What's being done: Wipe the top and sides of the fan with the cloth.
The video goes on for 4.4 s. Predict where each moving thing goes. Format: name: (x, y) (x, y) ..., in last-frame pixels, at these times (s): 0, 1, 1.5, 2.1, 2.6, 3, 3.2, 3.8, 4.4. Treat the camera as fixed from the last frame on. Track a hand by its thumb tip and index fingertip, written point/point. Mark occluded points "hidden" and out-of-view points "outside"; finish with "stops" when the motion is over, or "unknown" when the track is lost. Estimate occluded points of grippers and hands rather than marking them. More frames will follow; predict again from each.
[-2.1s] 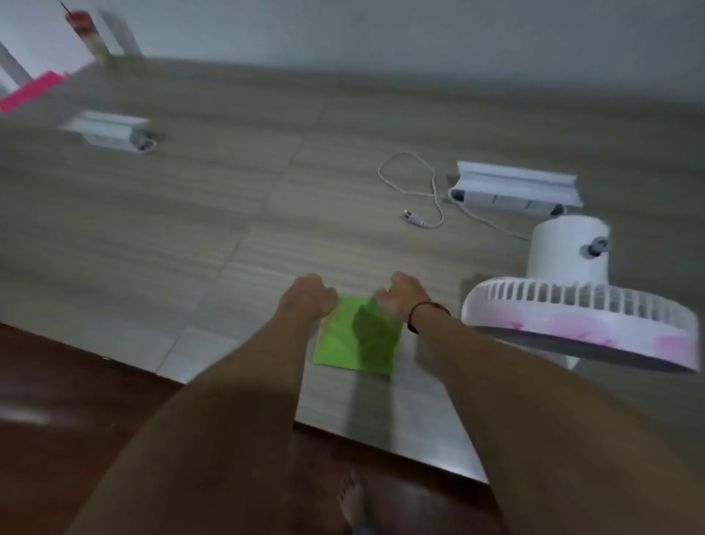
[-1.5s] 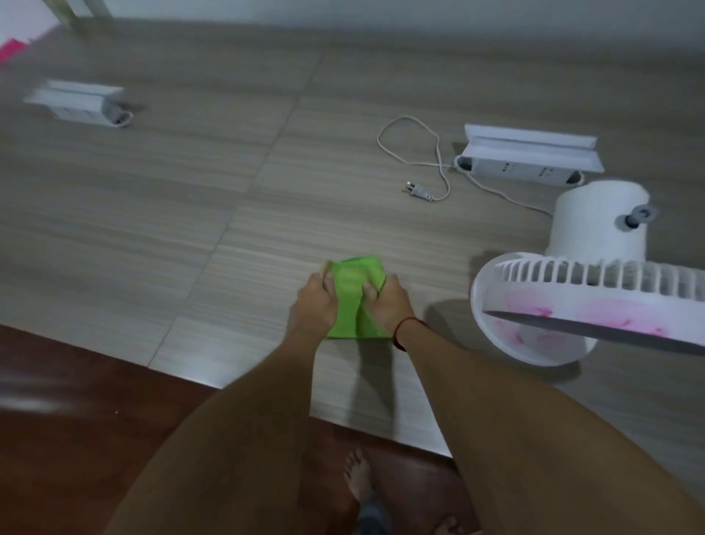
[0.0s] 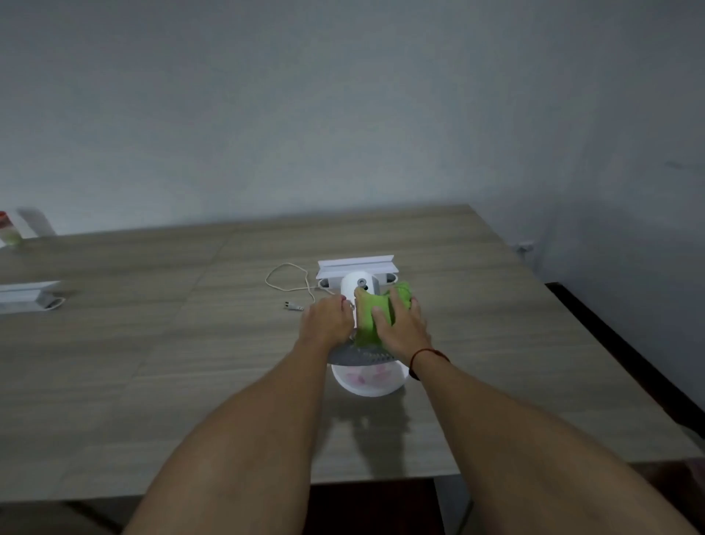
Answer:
green cloth: (377, 314) (397, 315) (380, 283) (381, 285) (398, 319) (372, 272) (364, 282) (356, 266) (352, 284)
white desk fan: (363, 336) (357, 303) (355, 302) (352, 301) (356, 299) (354, 298) (356, 297) (360, 304) (356, 294)
left hand: (344, 300)/(343, 308) (340, 275)/(339, 282) (340, 272)/(341, 281) (339, 271)/(339, 283) (339, 274)/(340, 282) (340, 268)/(339, 281) (338, 259)/(342, 273) (323, 246)/(319, 253) (368, 279)/(341, 254)
right hand: (374, 307)/(392, 285) (405, 287)/(397, 296) (376, 271)/(380, 261) (379, 268)/(376, 264) (404, 288)/(394, 302) (373, 256)/(365, 273) (370, 258)/(367, 253) (384, 240)/(380, 255) (381, 272)/(378, 283)

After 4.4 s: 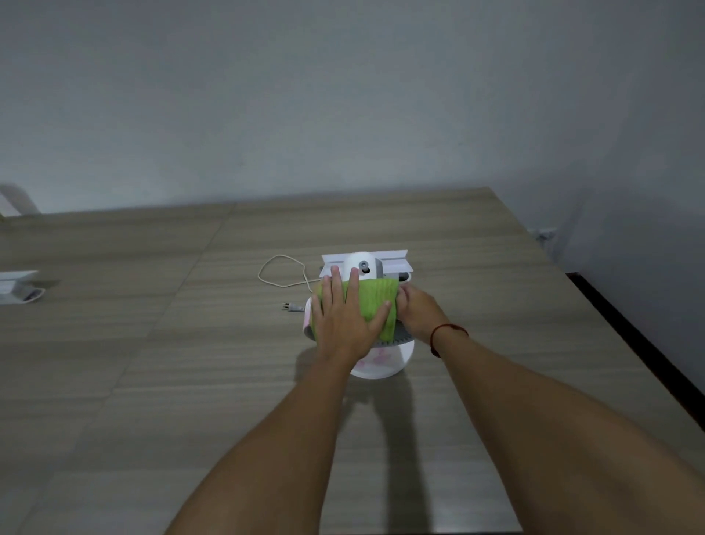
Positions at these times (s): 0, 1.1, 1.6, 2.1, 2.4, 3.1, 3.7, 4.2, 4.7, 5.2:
green cloth: (363, 304) (317, 313) (352, 292) (322, 314) (339, 288) (328, 298) (334, 330) (343, 277) (385, 288) (382, 288)
white desk fan: (369, 318) (364, 308) (370, 310) (361, 300) (366, 300) (363, 292) (366, 287) (372, 292) (377, 295) (369, 294)
left hand: (384, 299)/(351, 265) (306, 297)/(316, 302) (355, 286)/(350, 261) (304, 303)/(312, 313) (341, 283)/(334, 261) (315, 294)/(323, 301) (328, 305)/(341, 311) (332, 268)/(341, 275) (361, 262)/(361, 247) (344, 271)/(339, 264)
right hand: (399, 288)/(394, 298) (403, 285)/(400, 298) (382, 272)/(377, 272) (378, 268)/(378, 283) (376, 266)/(376, 282) (388, 264)/(391, 282) (395, 262)/(400, 280) (389, 265)/(379, 275) (398, 274)/(392, 268) (409, 268)/(406, 259)

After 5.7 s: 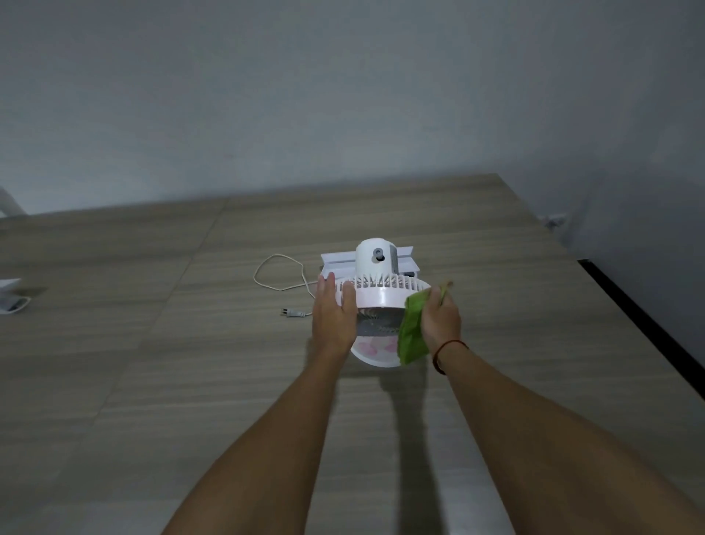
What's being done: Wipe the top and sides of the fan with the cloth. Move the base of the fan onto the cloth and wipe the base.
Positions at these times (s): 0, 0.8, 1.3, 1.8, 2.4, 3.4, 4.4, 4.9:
green cloth: (414, 325) (412, 336) (402, 300) (416, 329) (396, 294) (382, 318) (367, 411) (369, 419)
left hand: (346, 283)/(331, 271) (342, 284)/(333, 275) (343, 280)/(336, 272) (342, 280)/(328, 268) (343, 277)/(331, 268) (355, 306)/(349, 320) (333, 394)/(332, 382) (360, 396)/(353, 373)
right hand: (440, 290)/(426, 298) (422, 303)/(416, 309) (383, 273)/(385, 251) (428, 291)/(413, 297) (377, 259)/(372, 258) (397, 295)/(404, 307) (391, 368)/(400, 385) (377, 401)/(379, 380)

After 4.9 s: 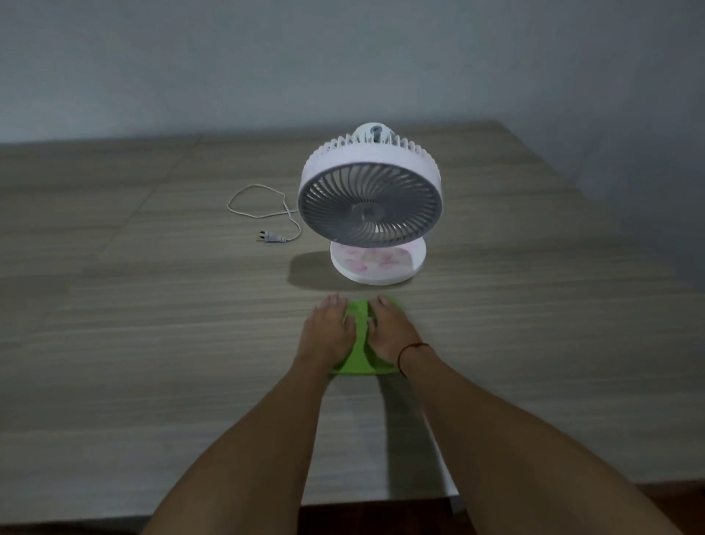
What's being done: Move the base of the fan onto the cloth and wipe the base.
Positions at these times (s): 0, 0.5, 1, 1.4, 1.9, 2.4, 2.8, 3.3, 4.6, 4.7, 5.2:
green cloth: (360, 340) (376, 367) (381, 380) (381, 380) (381, 380) (381, 380) (381, 380) (384, 388) (441, 377) (444, 365) (439, 345)
white desk fan: (372, 207) (372, 207) (372, 207) (370, 203) (371, 210) (375, 258) (381, 282) (384, 295) (382, 283) stops
left hand: (349, 313)/(341, 292) (362, 348)/(346, 322) (342, 315)/(339, 311) (335, 254)/(328, 243) (344, 266)/(332, 251) (342, 327)/(324, 304) (341, 353)/(324, 325) (349, 373)/(324, 369) (381, 398)/(337, 335) (380, 400)/(335, 335) (382, 395)/(333, 332)
right hand: (370, 320)/(371, 302) (386, 350)/(382, 332) (410, 312)/(409, 302) (418, 257)/(421, 255) (415, 263)/(422, 261) (427, 311)/(429, 304) (435, 335)/(435, 326) (412, 365)/(434, 403) (420, 359)/(417, 339) (439, 339)/(436, 342) (405, 330)/(415, 308)

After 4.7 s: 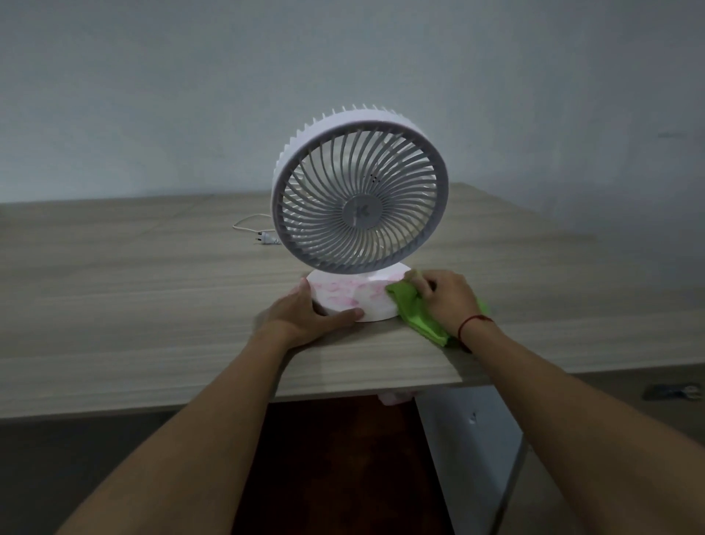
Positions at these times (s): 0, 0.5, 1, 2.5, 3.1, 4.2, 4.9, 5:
green cloth: (425, 313) (420, 302) (425, 308) (397, 315) (394, 313) (405, 305) (397, 315) (397, 316)
left hand: (362, 314)/(322, 284) (364, 312)/(320, 283) (362, 313)/(319, 289) (356, 312)/(313, 278) (355, 309)/(315, 276) (355, 305)/(312, 274) (340, 289)/(332, 300) (367, 285)/(351, 318)
right hand: (416, 275)/(415, 288) (386, 276)/(395, 268) (406, 278)/(404, 278) (382, 290)/(379, 283) (367, 292)/(364, 291) (384, 273)/(386, 280) (423, 288)/(423, 286) (411, 297)/(435, 315)

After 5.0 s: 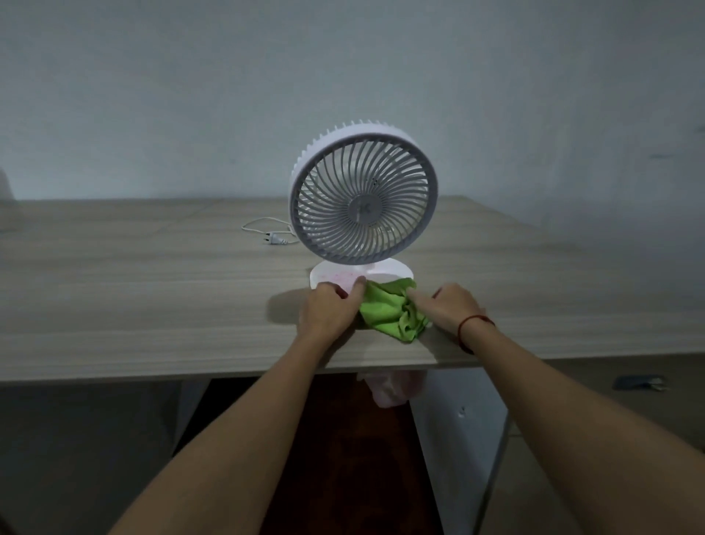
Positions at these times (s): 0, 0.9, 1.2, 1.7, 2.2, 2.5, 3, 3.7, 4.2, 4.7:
green cloth: (392, 308) (388, 321) (378, 312) (360, 305) (341, 287) (349, 293) (356, 288) (326, 266) (343, 278) (335, 274)
left hand: (366, 277)/(350, 308) (373, 297)/(353, 305) (354, 282)/(350, 299) (363, 286)/(359, 289) (370, 283)/(327, 268) (355, 292)/(353, 273) (378, 288)/(376, 291) (312, 260)/(309, 266) (353, 274)/(354, 273) (338, 270)/(331, 274)
right hand: (404, 290)/(426, 308) (407, 301)/(406, 307) (389, 294)/(396, 303) (394, 283)/(390, 284) (387, 283)/(388, 285) stops

